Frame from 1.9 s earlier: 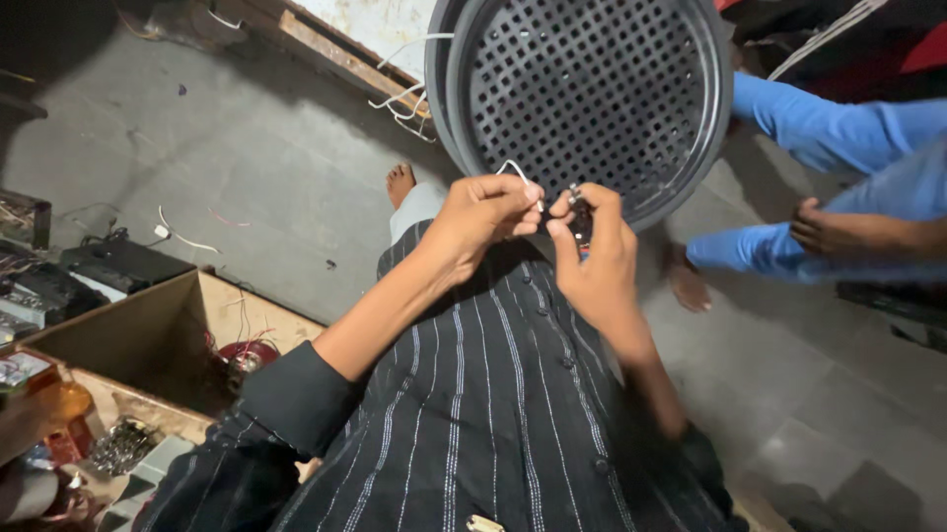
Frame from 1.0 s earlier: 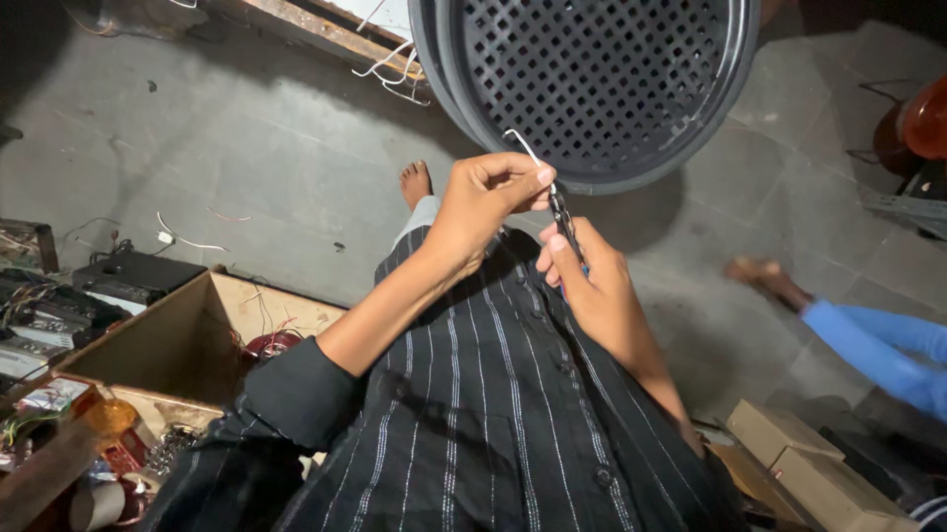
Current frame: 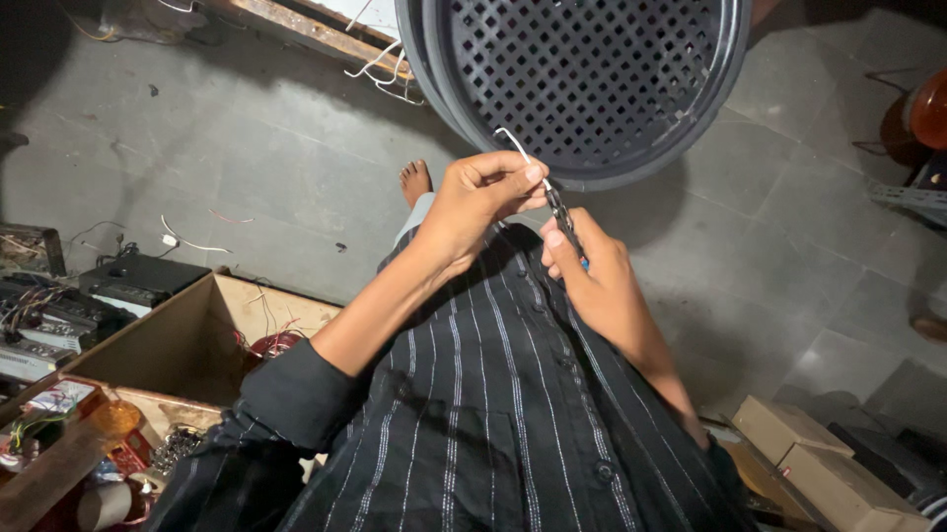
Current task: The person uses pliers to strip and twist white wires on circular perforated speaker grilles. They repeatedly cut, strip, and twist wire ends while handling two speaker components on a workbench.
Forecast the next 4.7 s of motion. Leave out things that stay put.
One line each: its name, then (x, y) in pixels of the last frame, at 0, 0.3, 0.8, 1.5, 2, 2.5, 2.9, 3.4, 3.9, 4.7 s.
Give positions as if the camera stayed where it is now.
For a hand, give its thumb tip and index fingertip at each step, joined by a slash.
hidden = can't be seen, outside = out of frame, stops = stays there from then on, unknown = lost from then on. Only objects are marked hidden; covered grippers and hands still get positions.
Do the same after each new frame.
black wire-stripper pliers with red and blue grips: (564, 222) (563, 222) (565, 221) (618, 210) (590, 163) (592, 134) (598, 131) (583, 136) (567, 143) (554, 177)
white speaker wire: (524, 154) (524, 154) (523, 155) (529, 158) (539, 159) (533, 135) (532, 135) (537, 143) (536, 147) (537, 155)
left hand: (532, 172)/(542, 171) (534, 172)/(543, 173) (531, 172)/(541, 172) (533, 172)/(538, 171) (527, 158)/(529, 156) (526, 140)/(515, 133) (532, 135)/(521, 130) (528, 148)/(523, 137) (529, 143)/(528, 135) (538, 151)/(533, 165)
right hand: (551, 233)/(548, 243) (552, 232)/(549, 242) (553, 231)/(548, 243) (577, 212)/(590, 198) (548, 156)/(572, 139) (542, 132)/(568, 112) (539, 134)/(569, 111) (541, 142)/(561, 118) (546, 145)/(557, 117) (538, 162)/(543, 147)

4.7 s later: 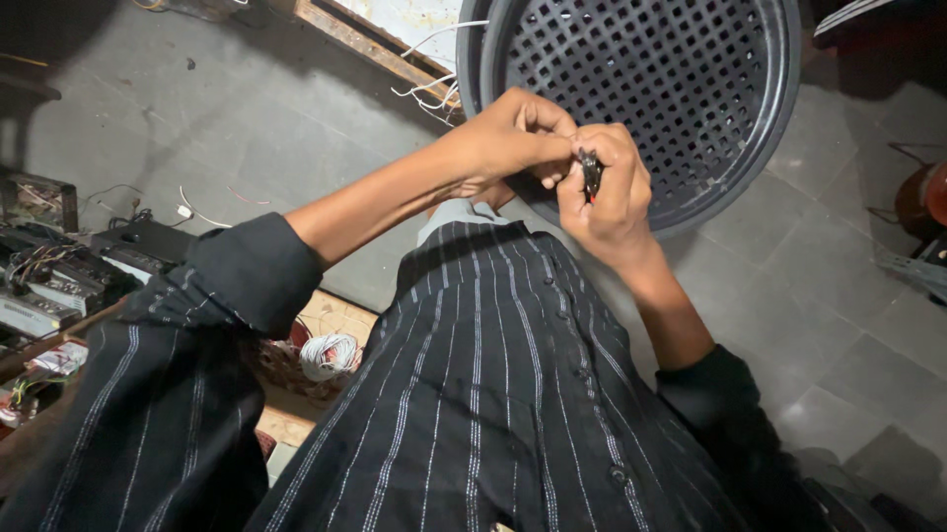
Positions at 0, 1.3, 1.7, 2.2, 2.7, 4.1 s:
black wire-stripper pliers with red and blue grips: (590, 174) (647, 132) (652, 128) (648, 127) (639, 126) (611, 143)
white speaker wire: (576, 152) (587, 133) (591, 129) (592, 126) (586, 127) (579, 143)
left hand: (575, 150)/(568, 163) (578, 136)/(580, 139) (582, 137)/(573, 133) (587, 135)/(574, 126) (589, 131)/(576, 126) (566, 146)/(557, 138)
right hand: (575, 160)/(586, 141) (596, 134)/(622, 113) (597, 132)/(627, 111) (598, 130)/(628, 107) (596, 124)/(623, 109) (583, 143)/(602, 116)

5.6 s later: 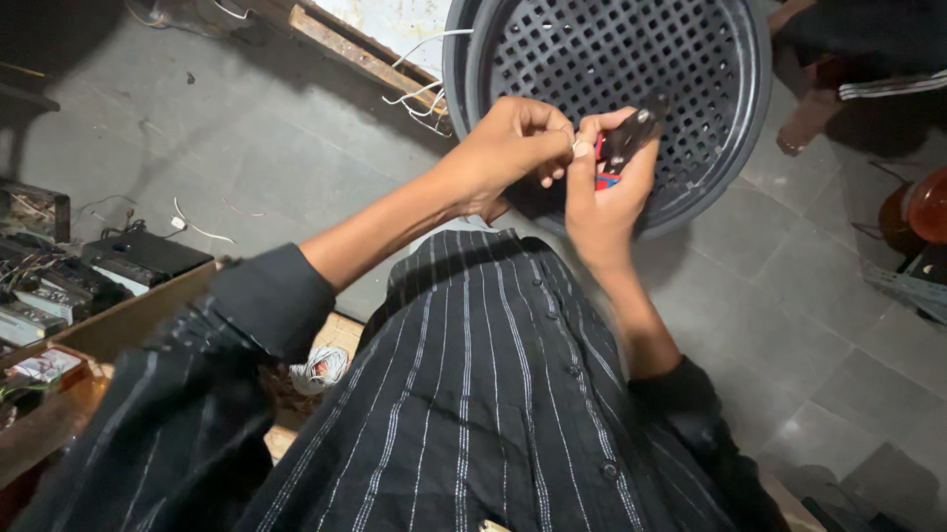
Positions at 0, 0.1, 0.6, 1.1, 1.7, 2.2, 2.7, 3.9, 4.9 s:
black wire-stripper pliers with red and blue grips: (626, 143) (632, 140) (660, 166) (550, 272) (506, 266) (604, 206) (653, 163) (656, 171) (659, 179)
white speaker wire: (574, 146) (578, 146) (586, 141) (561, 237) (522, 237) (564, 160) (580, 164) stops
left hand: (572, 142)/(570, 151) (575, 141)/(574, 143) (574, 151)/(575, 147) (556, 231)/(556, 225) (521, 232)/(518, 227) (562, 159)/(556, 159) (598, 147)/(593, 147) (601, 150)/(603, 158) (602, 153)/(596, 159)
right hand: (585, 138)/(606, 124) (588, 131)/(611, 120) (626, 178)/(635, 157) (533, 284)/(535, 270) (489, 258)/(490, 258) (569, 185)/(598, 188) (611, 153)/(646, 146) (617, 157)/(650, 147) (612, 161)/(648, 154)

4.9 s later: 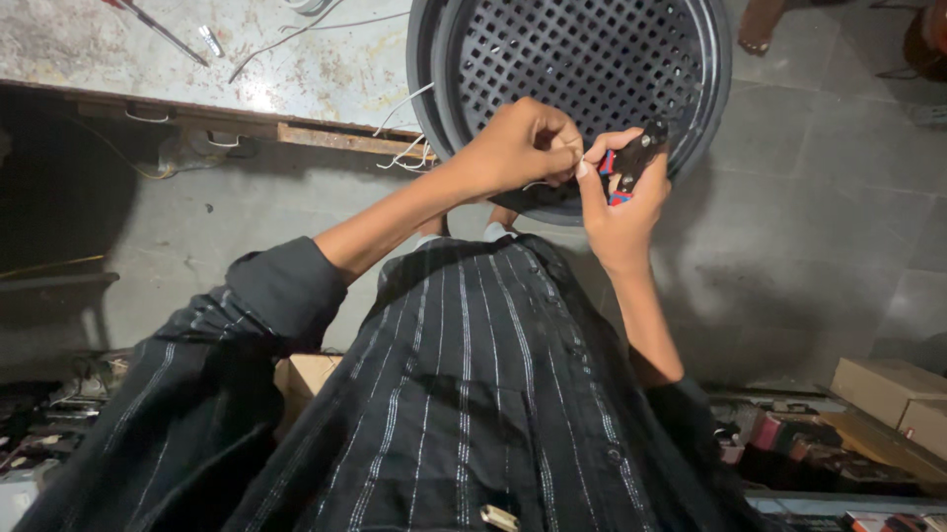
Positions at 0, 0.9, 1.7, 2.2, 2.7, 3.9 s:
black wire-stripper pliers with red and blue grips: (630, 163) (614, 165) (578, 233) stops
white speaker wire: (553, 179) (571, 164) (523, 172) (541, 159) stops
left hand: (571, 158)/(569, 164) (567, 162)/(563, 155) (535, 192)/(542, 194) (552, 185)/(554, 194) (551, 188)/(554, 192) (546, 185)/(552, 187)
right hand: (583, 161)/(611, 145) (583, 160)/(602, 143) (559, 248)/(564, 235) (557, 243)/(554, 248) (552, 241)/(554, 253) (556, 233)/(560, 244)

